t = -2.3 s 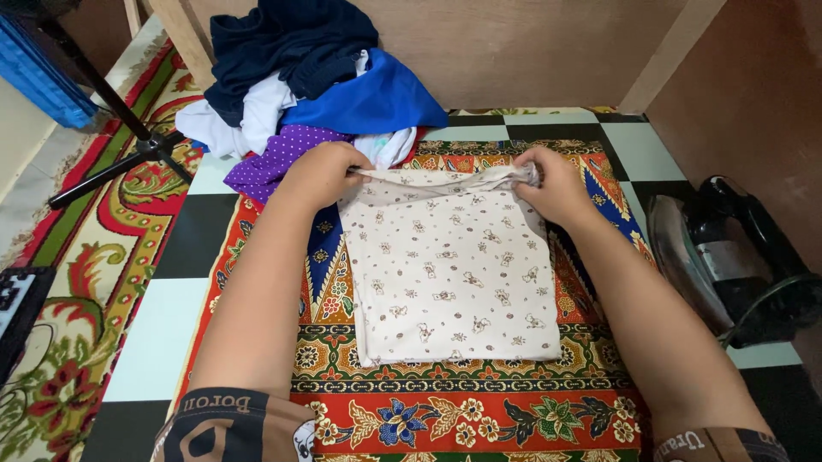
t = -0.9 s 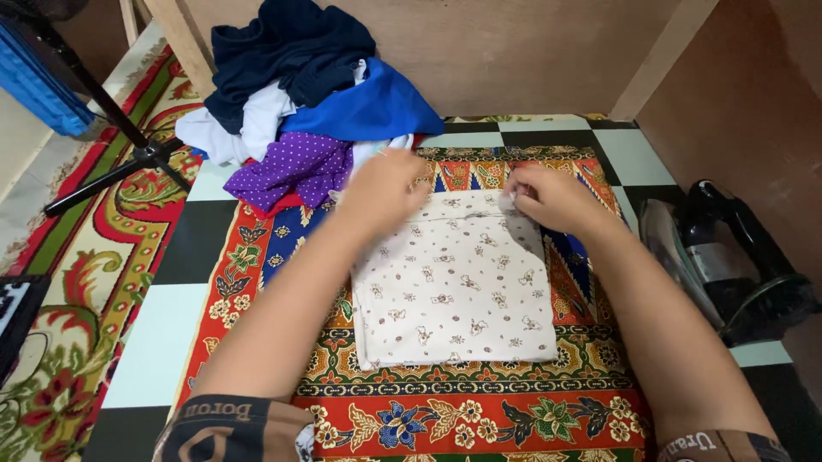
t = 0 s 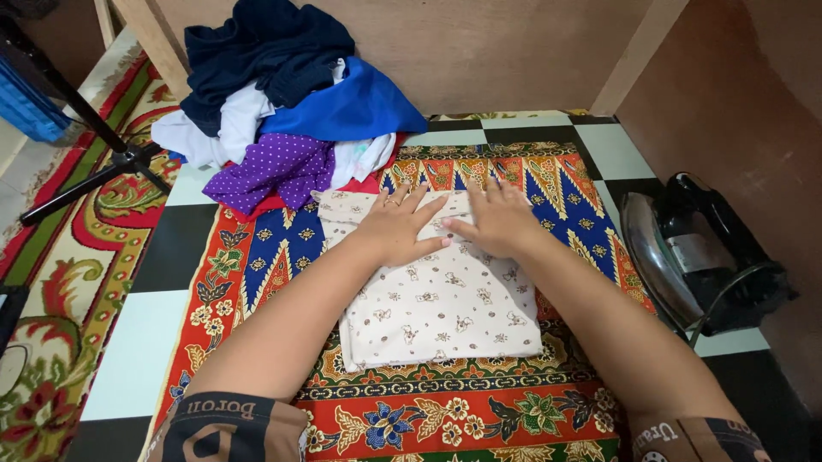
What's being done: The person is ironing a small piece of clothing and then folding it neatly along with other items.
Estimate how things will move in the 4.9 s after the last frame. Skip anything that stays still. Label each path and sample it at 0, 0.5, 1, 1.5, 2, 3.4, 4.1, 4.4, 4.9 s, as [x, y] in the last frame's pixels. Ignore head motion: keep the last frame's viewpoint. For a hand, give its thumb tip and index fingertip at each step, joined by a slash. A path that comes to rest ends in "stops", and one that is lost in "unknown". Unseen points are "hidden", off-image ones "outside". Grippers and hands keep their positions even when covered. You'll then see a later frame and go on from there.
cream patterned baby garment: [437, 282] [437, 283] [439, 284] [458, 273] [458, 273] [431, 280] [433, 281] [432, 281] [426, 283]
black and chrome clothes iron: [697, 257] [697, 257] [697, 257] [697, 257] [650, 260] [482, 205] [496, 199] [498, 199] [489, 199]
left hand: [448, 243]/[446, 196] [448, 244]/[445, 197] [449, 241]/[462, 204] [545, 254]/[565, 213] [625, 281]/[645, 244] [401, 201]/[404, 194] [398, 203]/[403, 190] [392, 201]/[388, 197] [375, 227]/[368, 202]
right hand: [441, 221]/[468, 177] [452, 221]/[484, 178] [456, 221]/[487, 177] [568, 225]/[584, 172] [671, 227]/[682, 205] [452, 180]/[451, 156] [471, 172]/[481, 150] [478, 173]/[487, 149] [462, 180]/[466, 153]

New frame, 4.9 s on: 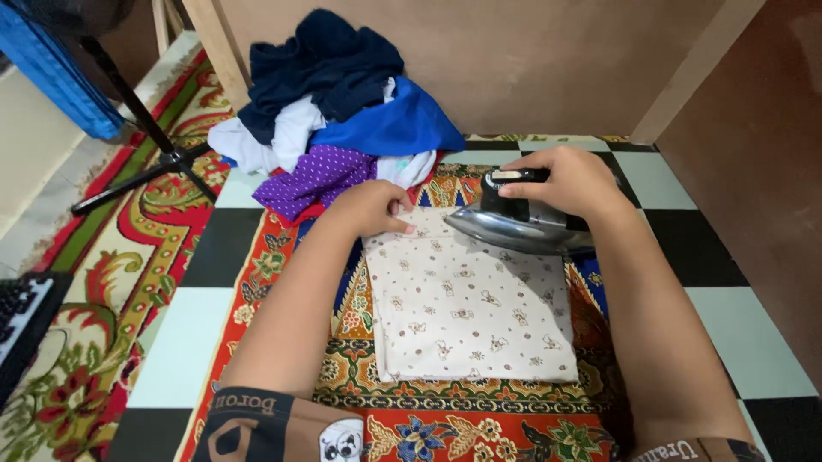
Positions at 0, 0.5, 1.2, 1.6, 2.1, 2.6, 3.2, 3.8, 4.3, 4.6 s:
cream patterned baby garment: [469, 294] [464, 291] [455, 287] [455, 289] [456, 287] [448, 289] stops
black and chrome clothes iron: [524, 218] [477, 212] [456, 213] [443, 218] [435, 218] [430, 218] [440, 218] [437, 214] [427, 213] [425, 218]
left hand: [410, 237]/[404, 212] [406, 241]/[404, 210] [368, 213]/[376, 200] [367, 213]/[376, 199] [363, 209]/[378, 197] [360, 203]/[376, 197] [364, 212]/[374, 197] [362, 214]/[373, 199] [365, 203]/[374, 197] [364, 203]/[374, 196]
right hand: [503, 197]/[507, 171] [447, 193]/[461, 167] [424, 191]/[440, 167] [411, 193]/[427, 169] [406, 197]/[417, 173] [399, 190]/[416, 166] [413, 200]/[425, 173] [405, 190]/[422, 165] [393, 189]/[411, 169] [392, 198]/[407, 174]

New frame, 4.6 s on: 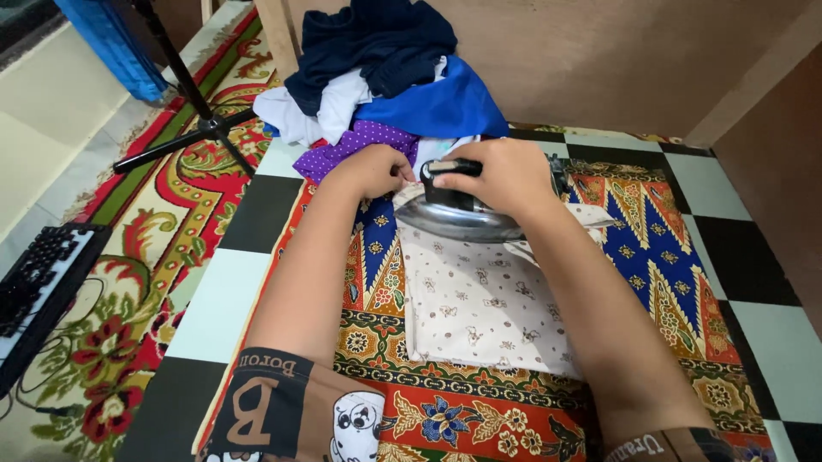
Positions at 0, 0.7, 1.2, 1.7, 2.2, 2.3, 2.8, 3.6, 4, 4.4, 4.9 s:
cream patterned baby garment: [492, 280] [492, 282] [494, 283] [494, 285] [497, 289] [495, 290] [495, 294] [497, 296] [495, 291] [499, 295] [502, 297]
black and chrome clothes iron: [466, 207] [509, 203] [532, 204] [535, 211] [604, 223] [599, 228] [548, 249] [537, 257] [524, 247] [512, 250] [513, 257]
left hand: [400, 186]/[411, 180] [400, 186]/[411, 181] [410, 187]/[411, 183] [478, 185]/[469, 188] [483, 209]/[465, 202] [487, 217]/[467, 204] [486, 219]/[467, 203] [476, 211]/[465, 201] [464, 204]/[462, 201] [461, 208]/[465, 202] [464, 214]/[468, 208]
right hand: [435, 182]/[451, 159] [475, 173]/[499, 152] [502, 178]/[520, 156] [502, 186]/[515, 165] [591, 191]/[594, 171] [597, 199]/[594, 175] [522, 236]/[523, 202] [513, 243]/[513, 207] [491, 222]/[510, 192] [474, 228]/[494, 197] [484, 245]/[486, 213]

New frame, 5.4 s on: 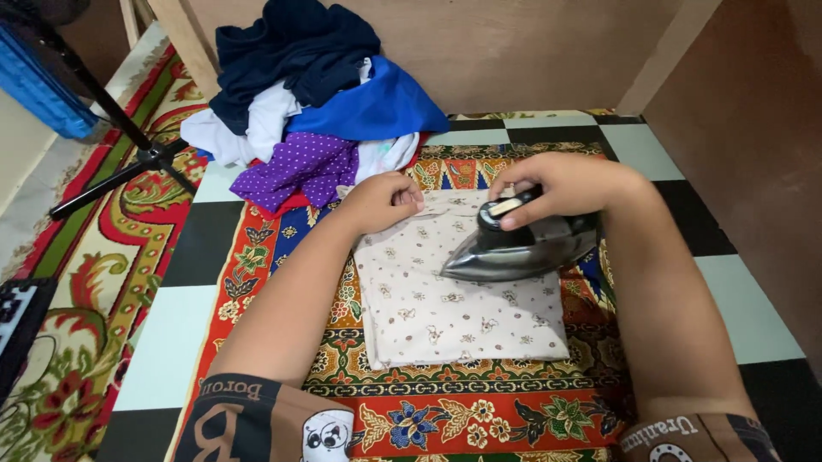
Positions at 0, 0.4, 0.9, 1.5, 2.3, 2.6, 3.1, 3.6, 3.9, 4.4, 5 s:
black and chrome clothes iron: [521, 244] [452, 285] [486, 299] [544, 299] [522, 294] [484, 286] [427, 300] [475, 265] [464, 221] [450, 213] [545, 203]
left hand: [420, 209]/[418, 203] [418, 211]/[417, 202] [425, 210]/[422, 203] [487, 275]/[506, 235] [476, 265]/[496, 236] [444, 216]/[458, 209] [392, 191]/[397, 192] [383, 188]/[390, 186] [379, 180]/[388, 176] [381, 185]/[385, 181] [395, 202]/[380, 190]
right hand: [506, 230]/[490, 203] [428, 297]/[420, 253] [513, 322]/[463, 280] [585, 332]/[535, 285] [541, 317]/[506, 271] [465, 291]/[464, 245] [395, 306]/[394, 260] [452, 259]/[449, 220] [422, 194]/[442, 164] [404, 183]/[432, 159] [522, 171]/[535, 153]

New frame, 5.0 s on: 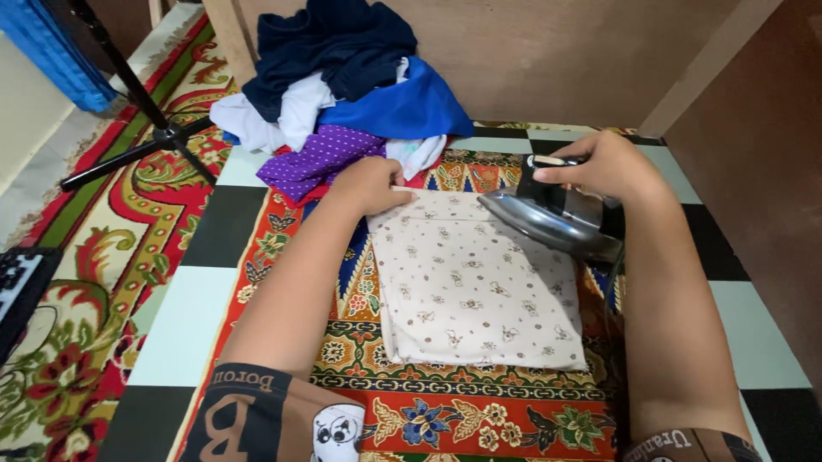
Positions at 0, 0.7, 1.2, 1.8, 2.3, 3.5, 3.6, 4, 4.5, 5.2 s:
black and chrome clothes iron: [560, 213] [544, 203] [563, 201] [563, 204] [508, 202] [488, 199] [506, 200] [557, 206] [606, 221] [647, 233]
left hand: [410, 201]/[396, 187] [454, 217]/[433, 214] [454, 216]/[434, 213] [450, 213]/[430, 208] [396, 195]/[389, 192] [386, 188]/[384, 188] [386, 188]/[382, 189] [444, 203]/[425, 190] [480, 247]/[481, 202] [412, 196]/[423, 188]
right hand: [540, 180]/[553, 164] [506, 171]/[532, 151] [530, 164]/[559, 153] [543, 179]/[545, 154] [481, 182]/[495, 153] [462, 167]/[478, 148] [483, 167]/[498, 150] [529, 170]/[545, 160] [591, 175]/[614, 155] [413, 289]/[408, 266]

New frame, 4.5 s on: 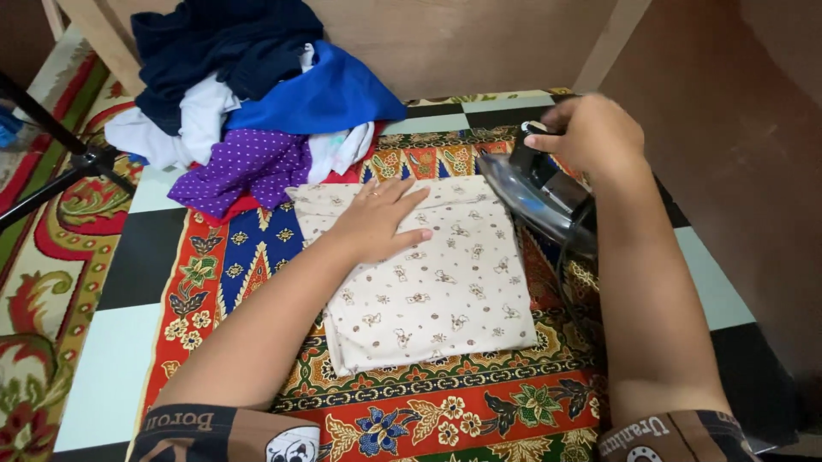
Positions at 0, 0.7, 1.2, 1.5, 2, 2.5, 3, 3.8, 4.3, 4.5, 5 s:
cream patterned baby garment: [421, 275] [427, 265] [430, 265] [437, 268] [443, 269] [440, 269] [443, 270] [445, 263] stops
black and chrome clothes iron: [545, 193] [580, 200] stops
left hand: [429, 236]/[427, 190] [354, 194]/[365, 184] [328, 200]/[317, 189] [367, 180]/[366, 168] [369, 158]/[387, 160] [387, 200]/[392, 181] [392, 182]/[384, 168] [377, 185]/[382, 177] [370, 184]/[378, 177] [375, 187]/[381, 178] [375, 187]/[355, 185]
right hand: [529, 146]/[550, 122] [362, 292]/[353, 270] [363, 287]/[360, 265] [375, 239]/[373, 207] [403, 215]/[402, 190] [389, 234]/[386, 222] [385, 265]/[367, 260] [373, 365]/[367, 362] [369, 368]/[368, 364] [369, 368]/[368, 363] [377, 287]/[359, 265]

